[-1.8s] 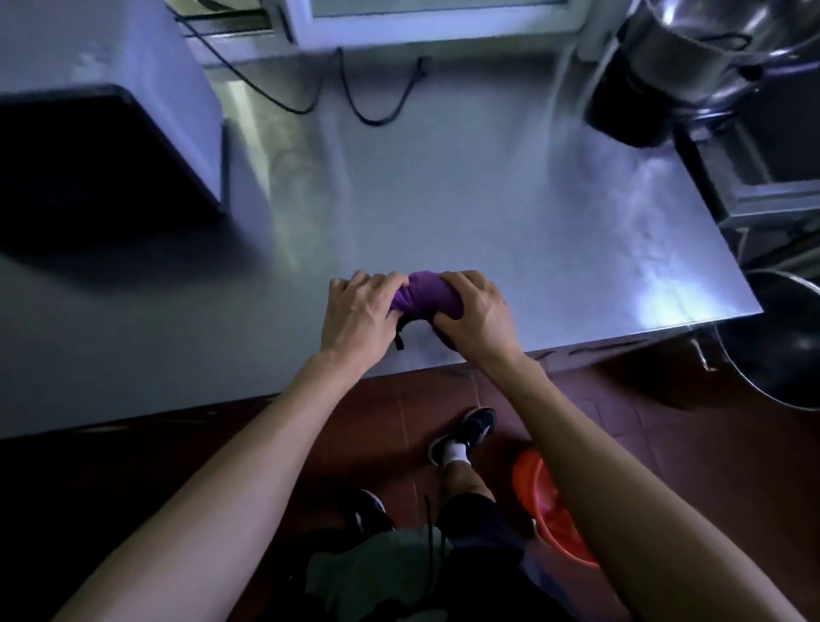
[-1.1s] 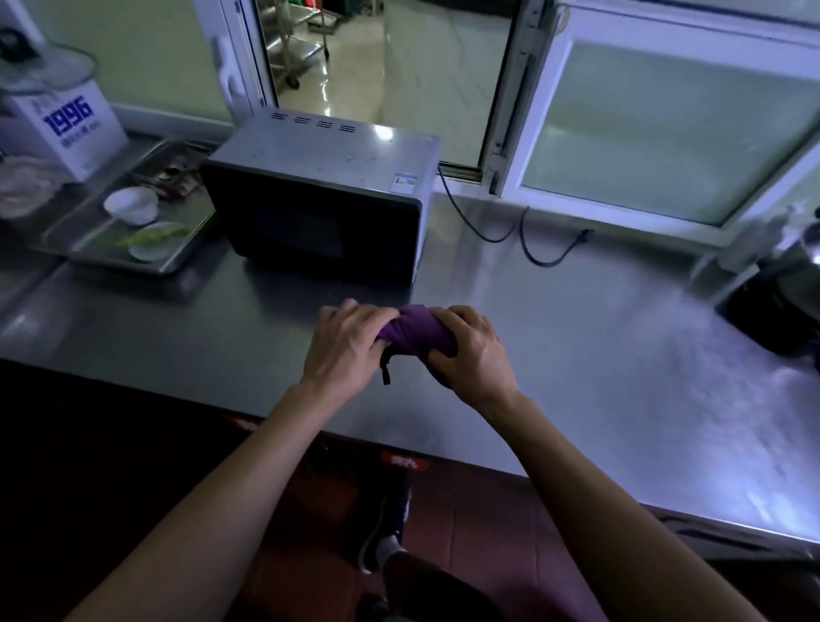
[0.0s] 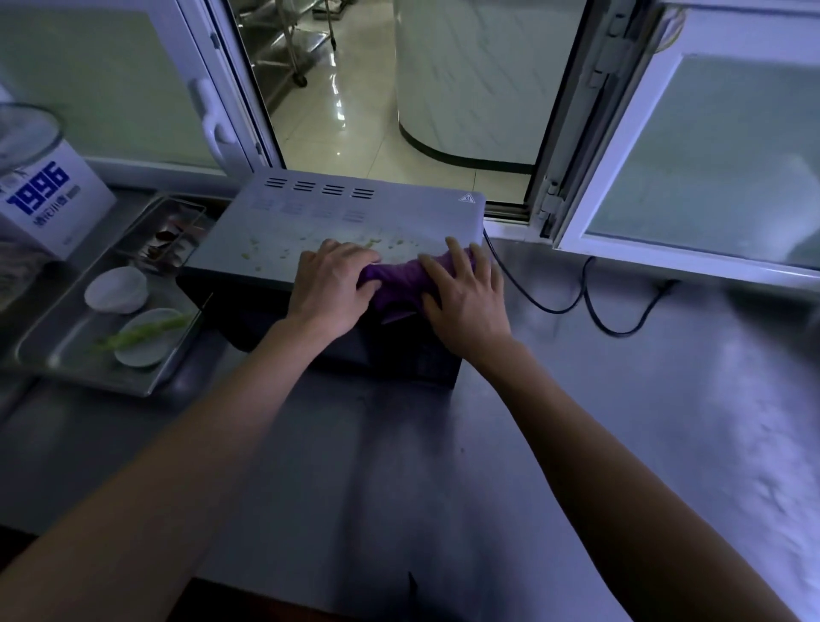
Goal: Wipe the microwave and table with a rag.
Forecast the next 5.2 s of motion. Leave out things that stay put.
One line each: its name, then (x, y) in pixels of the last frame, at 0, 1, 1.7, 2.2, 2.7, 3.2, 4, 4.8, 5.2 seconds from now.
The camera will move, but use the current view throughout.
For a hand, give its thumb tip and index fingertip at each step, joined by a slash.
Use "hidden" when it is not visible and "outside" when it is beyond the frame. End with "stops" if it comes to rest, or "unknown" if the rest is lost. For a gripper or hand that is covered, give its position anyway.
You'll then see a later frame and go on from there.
purple rag: (402, 282) (292, 256) (247, 219) (325, 232) (420, 256) (432, 228) (416, 194) (335, 268) (324, 248)
left hand: (376, 281)/(375, 257) (191, 264)/(197, 252) (181, 259)/(188, 249) (240, 262)/(248, 249) (353, 267)/(356, 250) (354, 233)/(356, 220) (328, 213)/(333, 203) (259, 242)/(269, 233) (243, 234)/(252, 225)
right hand: (425, 293)/(427, 254) (269, 271)/(269, 239) (225, 229)/(232, 205) (305, 243)/(315, 216) (399, 267)/(406, 238) (412, 234)/(416, 210) (396, 205)/(399, 183) (313, 281)/(320, 253) (302, 257)/(311, 232)

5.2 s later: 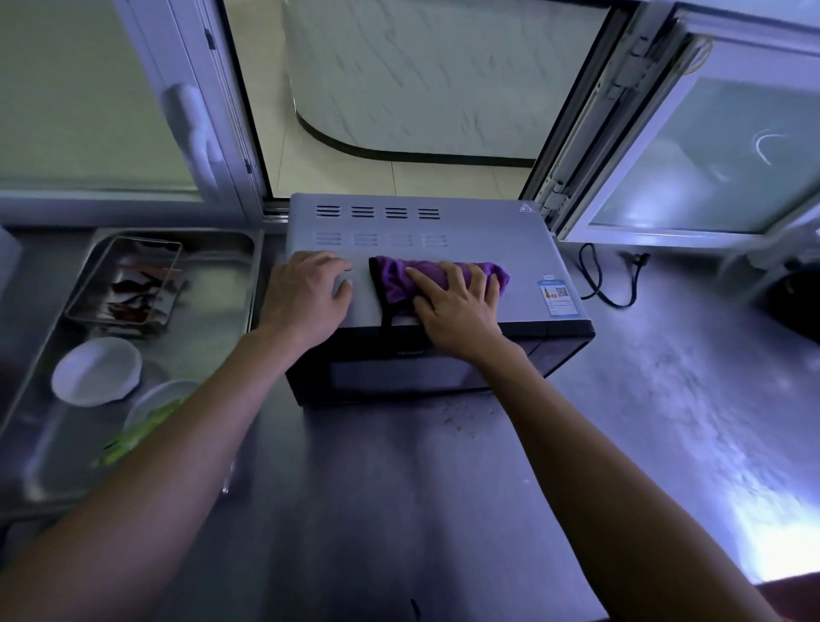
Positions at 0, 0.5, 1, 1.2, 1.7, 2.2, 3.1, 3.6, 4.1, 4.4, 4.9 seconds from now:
purple rag: (437, 281) (415, 224) (394, 201) (376, 224) (344, 285) (337, 223) (405, 267) (483, 261) (492, 208) (531, 252) (558, 316)
left hand: (346, 280)/(344, 268) (349, 237)/(348, 227) (318, 240)/(319, 236) (299, 260)/(298, 250) (264, 275)/(265, 261) (274, 256)/(270, 237) (337, 265)/(334, 247) (426, 252)/(417, 237) (430, 251)/(426, 241) (455, 290)/(449, 284) (445, 345)/(445, 322)
right hand: (418, 294)/(412, 265) (399, 232)/(395, 208) (377, 213)/(372, 190) (358, 238)/(353, 213) (323, 305)/(316, 271) (315, 236)/(312, 210) (389, 279)/(382, 257) (470, 268)/(462, 243) (481, 216)/(475, 197) (519, 261)/(513, 240) (545, 332)/(562, 309)

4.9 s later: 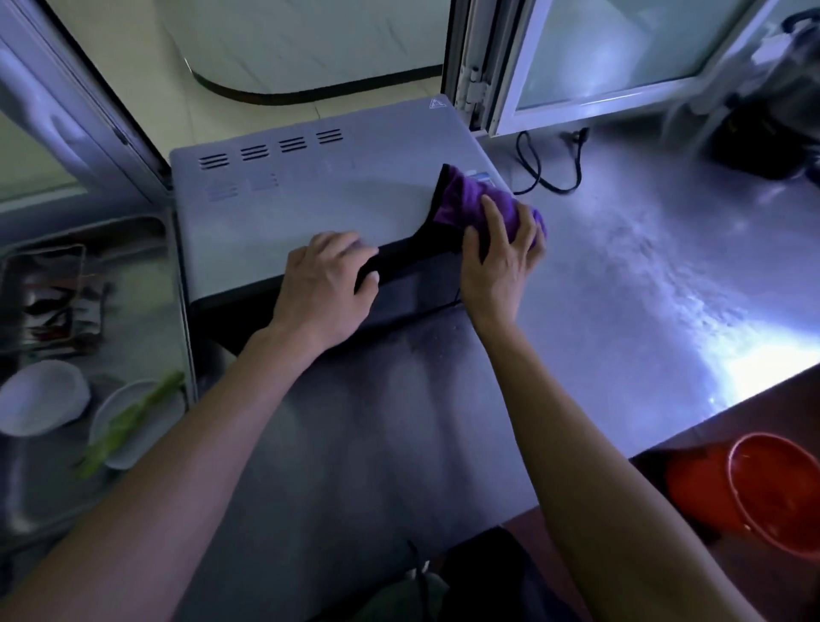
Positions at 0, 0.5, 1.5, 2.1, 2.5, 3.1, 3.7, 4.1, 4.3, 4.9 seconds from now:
purple rag: (484, 210) (485, 223) (474, 239) (281, 322) (265, 338) (450, 288) (495, 269) (375, 305) (307, 338) (405, 307)
left hand: (371, 271)/(368, 248) (409, 277)/(404, 241) (400, 254)/(406, 231) (217, 297)/(236, 278) (248, 295)/(260, 271) (416, 246)/(424, 220) (443, 248)/(454, 217) (333, 294)/(345, 259) (281, 312)/(295, 276) (358, 278)/(368, 246)
right hand: (474, 231)/(488, 203) (468, 248)/(502, 227) (467, 258)/(472, 250) (255, 334)/(261, 321) (230, 356)/(250, 326) (417, 317)/(461, 298) (480, 262)/(479, 257) (341, 300)/(376, 297) (264, 330)/(310, 322) (384, 300)/(410, 298)

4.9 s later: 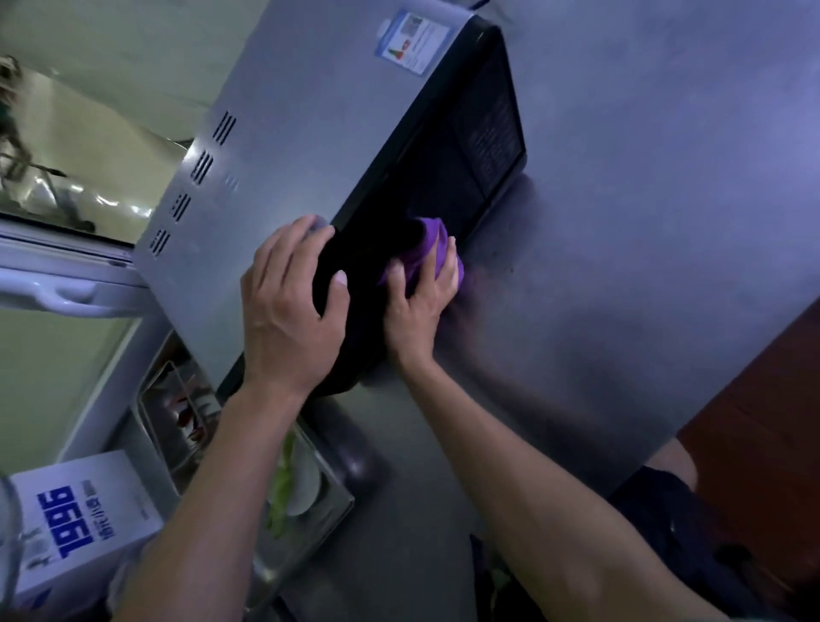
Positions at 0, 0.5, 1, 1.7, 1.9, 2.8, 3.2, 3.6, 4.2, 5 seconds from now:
purple rag: (425, 250) (505, 150) (548, 170) (534, 193) (527, 188) (390, 366) (390, 392) (457, 475) (522, 497) (417, 334)
left hand: (335, 269)/(323, 225) (440, 143)/(430, 112) (499, 279)/(488, 253) (542, 269)/(514, 222) (539, 260)/(509, 220) (396, 420)/(375, 388) (409, 441)/(385, 413) (484, 534)/(455, 498) (552, 560)/(513, 515) (428, 387)/(403, 352)
right hand: (395, 262)/(429, 234) (492, 152)/(498, 140) (556, 173)/(543, 162) (558, 232)/(533, 199) (549, 226)/(522, 197) (403, 400)/(383, 370) (417, 426)/(404, 399) (493, 516)/(462, 479) (573, 544)/(524, 505) (435, 363)/(411, 333)

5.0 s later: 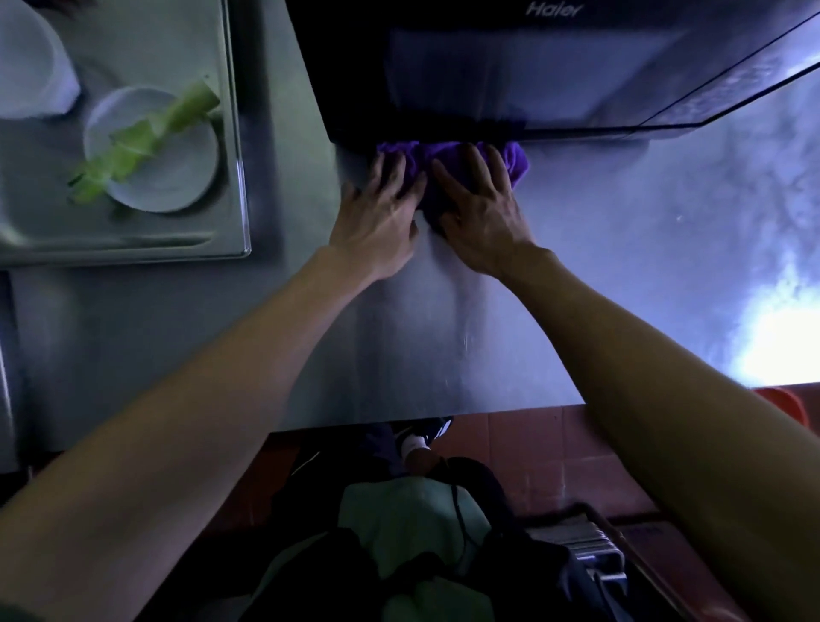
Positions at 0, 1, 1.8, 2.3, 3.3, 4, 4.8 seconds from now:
purple rag: (451, 168) (519, 378) (580, 175) (592, 184) (720, 365) (816, 308) outside
left hand: (411, 223)/(418, 169) (510, 449)/(498, 399) (555, 226)/(559, 181) (567, 236)/(574, 194) (716, 411)/(717, 379) outside outside
right hand: (439, 210)/(441, 161) (535, 453)/(524, 401) (581, 228)/(585, 176) (597, 237)/(598, 187) (756, 414)/(760, 376) outside outside

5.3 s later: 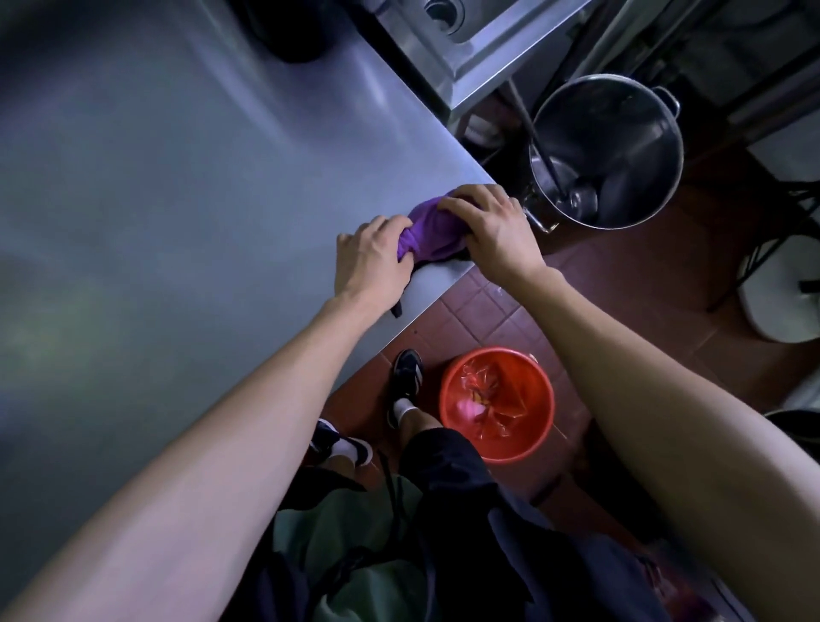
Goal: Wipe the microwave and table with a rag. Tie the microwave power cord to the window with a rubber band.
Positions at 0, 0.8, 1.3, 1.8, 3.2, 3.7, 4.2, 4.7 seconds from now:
purple rag: (434, 231) (449, 224) (449, 224) (449, 224) hidden hidden hidden hidden
left hand: (406, 251)/(406, 226) (218, 311)/(209, 283) (28, 391)/(10, 364) outside outside outside outside outside
right hand: (477, 239)/(446, 205) (285, 253)/(261, 222) (97, 325)/(74, 298) outside outside outside outside unknown

